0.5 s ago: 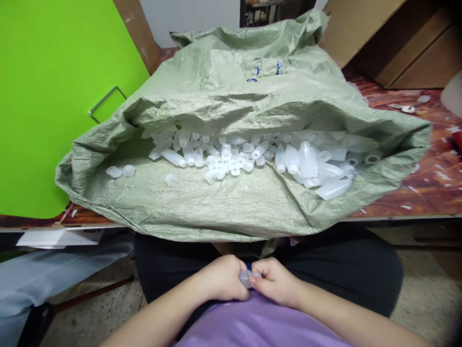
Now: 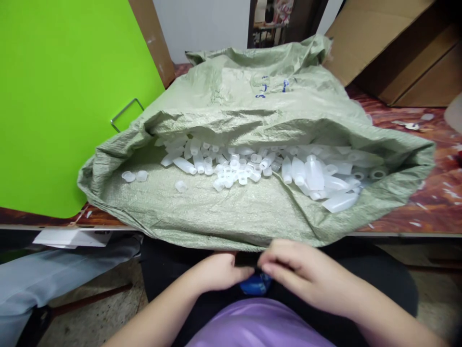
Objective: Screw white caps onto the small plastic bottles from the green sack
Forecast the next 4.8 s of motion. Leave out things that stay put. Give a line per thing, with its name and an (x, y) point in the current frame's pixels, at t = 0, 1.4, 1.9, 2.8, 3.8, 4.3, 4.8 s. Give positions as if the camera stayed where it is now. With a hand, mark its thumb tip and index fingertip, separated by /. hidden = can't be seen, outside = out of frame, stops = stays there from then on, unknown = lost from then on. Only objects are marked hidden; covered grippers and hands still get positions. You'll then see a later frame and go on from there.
bunch of small translucent bottles: (185, 166) (177, 169) (171, 167) (192, 161) (245, 284) (245, 279) (245, 268)
white bottle cap: hidden (262, 199) (261, 199) (263, 198) (260, 287) (260, 286) (259, 274)
left hand: (255, 275)/(258, 254) (170, 176)/(177, 168) (169, 173)/(171, 170) (192, 169)/(198, 164) (243, 310)/(245, 286) (249, 316)/(248, 285) (251, 296)/(249, 282)
right hand: (265, 256)/(260, 261) (262, 203)/(257, 195) (263, 203)/(258, 196) (264, 202)/(259, 193) (278, 309)/(254, 297) (272, 293)/(257, 294) (259, 264)/(260, 279)

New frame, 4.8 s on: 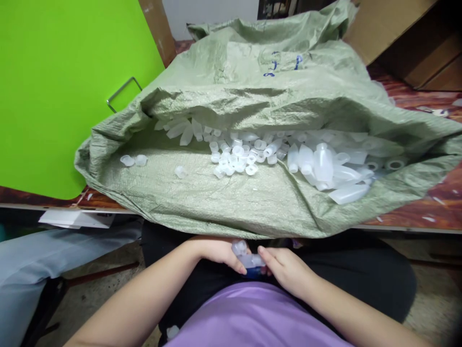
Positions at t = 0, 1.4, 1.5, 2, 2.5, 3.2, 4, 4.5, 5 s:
bunch of small translucent bottles: (243, 254) hidden hidden (244, 244) (248, 253) (249, 250) (247, 248) stops
white bottle cap: (251, 170) (251, 170) (251, 170) (272, 256) (265, 259) (264, 257) (262, 252) hidden hidden
left hand: (249, 281)/(247, 268) (248, 233)/(255, 231) (250, 238)/(257, 233) (257, 250)/(261, 239) (255, 273)/(257, 262) (255, 266)/(257, 255) (255, 261)/(259, 253) (256, 252)/(260, 244) unknown
right hand: (258, 252)/(258, 265) (264, 219)/(264, 222) (260, 184)/(266, 181) (275, 258)/(261, 245) (275, 268)/(262, 264) (262, 262)/(259, 255) (260, 252)/(259, 258) (257, 244)/(254, 252) (245, 219)/(240, 221)

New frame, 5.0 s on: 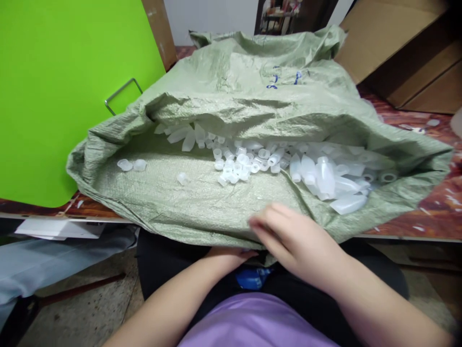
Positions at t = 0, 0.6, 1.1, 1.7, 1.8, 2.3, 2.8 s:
bunch of small translucent bottles: (251, 255) (252, 255) (255, 274) (261, 284) (259, 282) (253, 272) (254, 278)
white bottle cap: hidden (231, 201) (269, 267) (278, 283) (272, 280) (265, 269) (265, 275)
right hand: (255, 231)/(249, 232) (235, 203)/(232, 203) (274, 277)/(258, 259) (276, 292)/(268, 280) (269, 282)/(272, 286) (267, 276)/(262, 271) (261, 272)/(258, 275)

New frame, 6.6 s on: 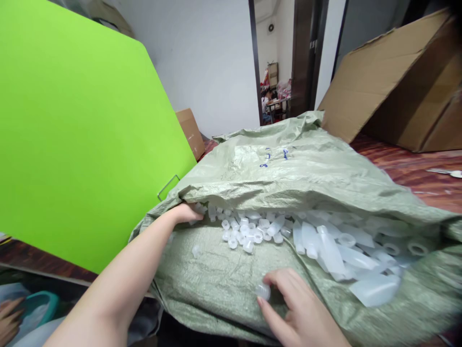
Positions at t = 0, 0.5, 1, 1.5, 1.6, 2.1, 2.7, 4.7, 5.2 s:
bunch of small translucent bottles: hidden (190, 216) outside outside outside outside outside outside outside
white bottle cap: (263, 290) (263, 287) (272, 321) outside outside outside outside hidden hidden
pair of white bottle caps: (167, 237) (167, 237) (167, 237) (167, 237) (167, 237) (167, 237) (167, 237) (154, 243) hidden
right hand: (271, 299)/(267, 293) (268, 295)/(261, 282) (279, 335)/(269, 311) outside outside outside outside (155, 249)/(158, 250) (211, 257)/(207, 251)

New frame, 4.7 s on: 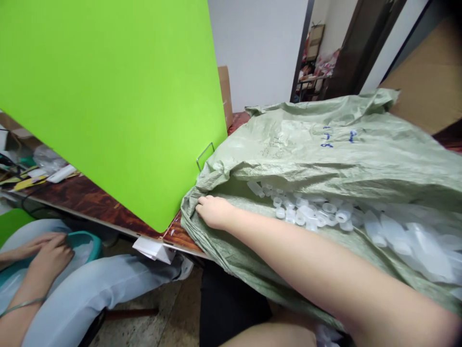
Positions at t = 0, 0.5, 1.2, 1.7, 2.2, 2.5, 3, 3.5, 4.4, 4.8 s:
bunch of small translucent bottles: (326, 336) (334, 342) (335, 344) outside outside (337, 343) (333, 340) outside outside outside
white bottle cap: hidden hidden hidden outside outside (352, 342) (348, 340) hidden hidden hidden
left hand: (234, 270)/(224, 337) outside outside outside (341, 336)/(336, 330) (345, 325)/(335, 318) (342, 324)/(331, 312) (336, 327)/(328, 315) (341, 333)/(329, 322) outside
right hand: (201, 211)/(201, 213) (267, 228)/(258, 222) (321, 241)/(305, 220) outside outside outside/(345, 338) (353, 344)/(343, 336) outside/(343, 342) outside (313, 245)/(312, 236)

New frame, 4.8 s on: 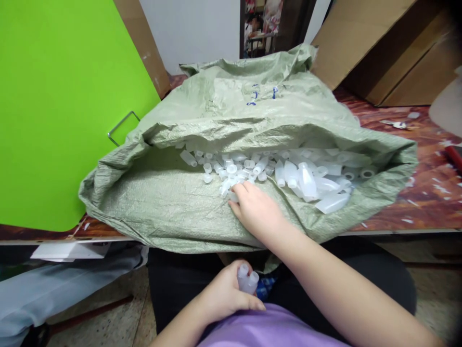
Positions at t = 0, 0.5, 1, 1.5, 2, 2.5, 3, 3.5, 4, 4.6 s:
bunch of small translucent bottles: (247, 280) (252, 278) (251, 276) (251, 277) (256, 286) (253, 278) (252, 273) (252, 266) (249, 267) (255, 275)
white bottle cap: (233, 197) (277, 276) (268, 278) (267, 281) (276, 282) (271, 280) (267, 276) (263, 264) hidden hidden
left hand: (266, 313)/(251, 278) (266, 307)/(263, 279) (264, 300)/(256, 283) (265, 305)/(259, 278) (258, 286)/(267, 277) (264, 297)/(261, 277) (264, 295)/(257, 279) (255, 270)/(260, 260) (253, 271)/(254, 266) (265, 289)/(267, 288)
right hand: (232, 202)/(232, 195) (278, 283)/(272, 275) (268, 285)/(264, 278) (280, 296)/(264, 288) (282, 293)/(269, 282) (271, 291)/(263, 273) (269, 284)/(262, 271) (263, 272)/(258, 262) (245, 187)/(252, 184) (260, 222)/(236, 216)

